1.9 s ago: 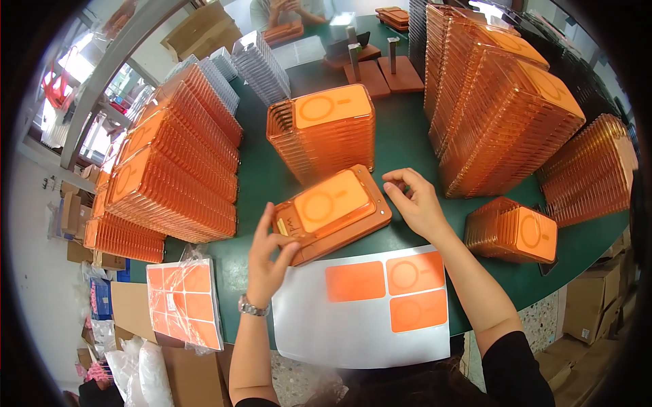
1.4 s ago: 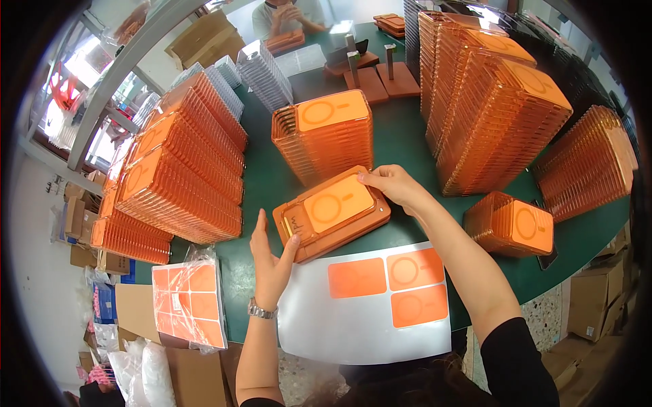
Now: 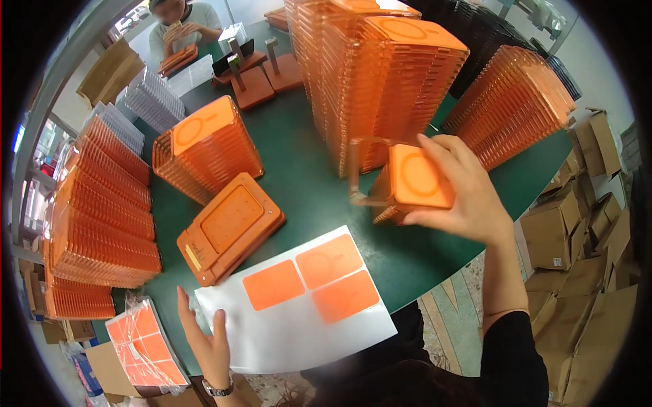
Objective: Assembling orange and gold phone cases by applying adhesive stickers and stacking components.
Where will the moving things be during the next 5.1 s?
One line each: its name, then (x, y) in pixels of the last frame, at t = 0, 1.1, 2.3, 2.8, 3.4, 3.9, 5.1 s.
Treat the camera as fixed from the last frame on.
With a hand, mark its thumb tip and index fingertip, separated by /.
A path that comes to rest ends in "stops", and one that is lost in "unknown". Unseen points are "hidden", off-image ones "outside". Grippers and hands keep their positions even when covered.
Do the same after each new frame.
clear orange phone case: (405, 175) (446, 187) stops
clear orange phone case: (196, 130) (196, 130) (196, 130) (196, 130) (204, 123) (205, 213) (234, 221)
orange adhesive sticker: (274, 285) (263, 288) (261, 190) (244, 228) (254, 201) (245, 214) hidden
white backing sheet: (295, 308) (305, 309) (268, 321) (282, 315) stops
left hand: (224, 310)/(181, 289) (267, 341)/(265, 326) (227, 344)/(210, 332) (215, 316)/(205, 294) (174, 162)/(169, 158) (191, 259)/(188, 259) (211, 262)/(187, 233)
right hand: (411, 223)/(425, 141) (276, 329)/(258, 319) (243, 159)/(242, 156) (212, 211)/(216, 205) (221, 226)/(218, 220) (279, 157)/(269, 159) (268, 223)/(260, 172)

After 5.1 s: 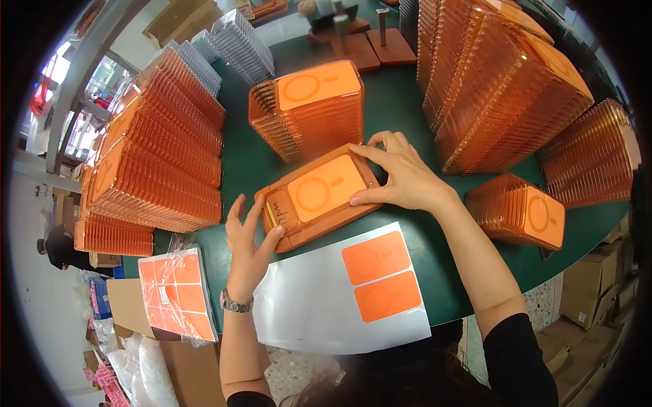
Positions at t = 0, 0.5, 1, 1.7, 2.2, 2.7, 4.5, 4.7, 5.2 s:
clear orange phone case: (318, 191) (308, 186) (533, 208) (539, 216) stops
clear orange phone case: (307, 88) (307, 88) (307, 88) (307, 88) (307, 88) (307, 88) (317, 190) stops
orange adhesive sticker: (388, 296) (388, 296) (388, 296) (393, 306) (386, 303) (315, 174) hidden hidden hidden
left hand: (278, 229)/(257, 194) (281, 227)/(214, 181) (364, 325)/(328, 282) (373, 333)/(350, 298) (377, 330)/(352, 296) (319, 293)/(307, 268) (274, 229)/(247, 201) (276, 228)/(254, 199) (291, 238)/(265, 187)
right hand: (356, 203)/(356, 146) (325, 232)/(316, 140) (525, 246)/(547, 186) (384, 338)/(379, 327) (396, 311)/(395, 308) (303, 156)/(310, 149) (346, 153)/(357, 168) (348, 157)/(358, 163) (343, 213)/(329, 150)

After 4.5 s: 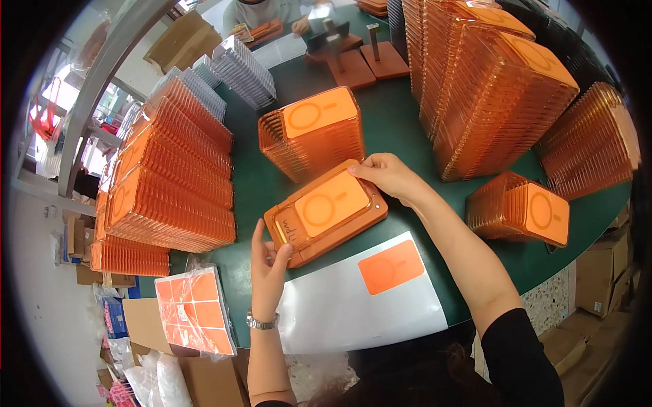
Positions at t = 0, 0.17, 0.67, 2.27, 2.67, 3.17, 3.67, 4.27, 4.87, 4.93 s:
clear orange phone case: (324, 207) (322, 208) (323, 208) (553, 197) (536, 205) (542, 207) stops
orange adhesive sticker: (391, 268) (391, 268) (391, 268) (391, 268) (391, 268) (391, 268) (398, 281) (411, 316) stops
white backing sheet: (359, 297) (359, 297) (359, 297) hidden hidden (356, 304) (357, 312) (360, 323) stops
left hand: (286, 245)/(259, 221) (288, 244)/(266, 218) (302, 252)/(275, 206) unknown
right hand: (348, 169)/(360, 182) (350, 174)/(361, 178) (349, 226)/(331, 168) (545, 242)/(567, 168) (535, 242)/(544, 177) (439, 310)/(434, 286) (387, 310)/(385, 297) (403, 340)/(400, 330) (401, 340)/(400, 336) (400, 335)/(401, 331)

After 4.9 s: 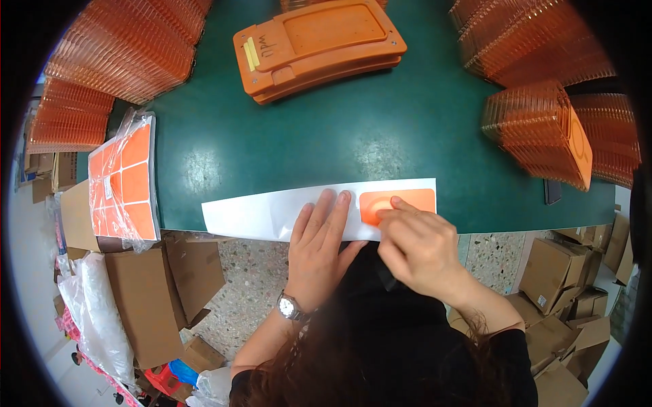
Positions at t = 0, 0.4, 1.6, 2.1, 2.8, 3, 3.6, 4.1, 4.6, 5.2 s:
clear orange phone case: outside outside outside outside (314, 41) (316, 44) (318, 40) (407, 0) (615, 192) (627, 235)
orange adhesive sticker: (397, 207) (362, 15) (348, 27) (340, 30) hidden hidden hidden hidden hidden hidden
white backing sheet: (321, 214) (268, 261) hidden hidden hidden hidden hidden hidden hidden hidden
left hand: (357, 241)/(345, 195) (267, 279)/(265, 264) (220, 57)/(230, 62) outside (255, 84)/(223, 51) (259, 82)/(230, 51) (268, 91)/(248, 33) (230, 55)/(147, 9) (170, 95)/(177, 70) (187, 75)/(189, 63)
right hand: (385, 234)/(388, 228) outside (302, 42)/(297, 31) (420, 42)/(414, 35) (356, 16)/(364, 36) (358, 20)/(365, 37) (345, 67)/(354, 6) (435, 88)/(412, 11) (609, 260)/(602, 145) (620, 296)/(615, 184)

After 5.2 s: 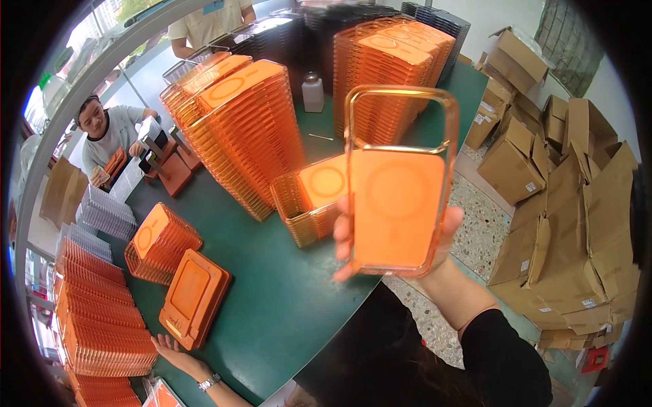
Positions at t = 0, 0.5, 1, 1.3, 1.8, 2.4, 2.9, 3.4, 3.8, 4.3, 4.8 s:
clear orange phone case: (398, 185) (324, 188) (331, 182) stops
bunch of orange sticker sheets: (163, 397) (163, 397) (163, 397) (163, 397) (163, 397) outside outside outside outside (242, 382) (270, 350)
left hand: (158, 344)/(152, 335) (160, 348)/(156, 337) (161, 348)/(158, 336) (168, 337)/(163, 326) (173, 328)/(168, 316) outside outside outside outside (335, 360)/(306, 350) (315, 380)/(306, 361)
right hand: (467, 211)/(342, 188) (356, 216)/(330, 157) (365, 211)/(338, 147) (410, 214)/(405, 206) (242, 280)/(229, 247) (254, 268)/(244, 249) (255, 271)/(243, 250) (252, 274)/(239, 252) (246, 280)/(234, 256) (291, 328)/(287, 327) (319, 267)/(316, 261)

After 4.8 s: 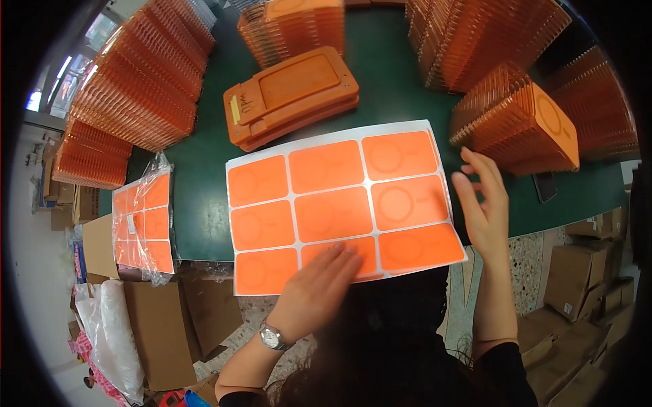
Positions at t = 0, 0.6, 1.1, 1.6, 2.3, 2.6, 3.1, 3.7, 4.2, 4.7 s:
bunch of orange sticker sheets: (336, 212) (338, 206) (347, 206) (347, 204) (346, 206) (351, 207) (347, 201) stops
left hand: (340, 281)/(357, 255) (336, 260)/(356, 239) (347, 253)/(350, 241) (341, 237)/(355, 224) (332, 247)/(377, 223) (356, 263)/(385, 240) (350, 254)/(375, 239) (357, 243)/(359, 231) (370, 256)/(365, 238) (367, 239)/(363, 227)
right hand: (465, 175)/(462, 167) (431, 270)/(431, 247) (451, 251)/(476, 233) (455, 252)/(461, 238) (444, 266)/(449, 245) (450, 245)/(459, 234) (448, 265)/(450, 237) (459, 256)/(464, 242) (459, 250)/(468, 245) (457, 253)/(459, 241)

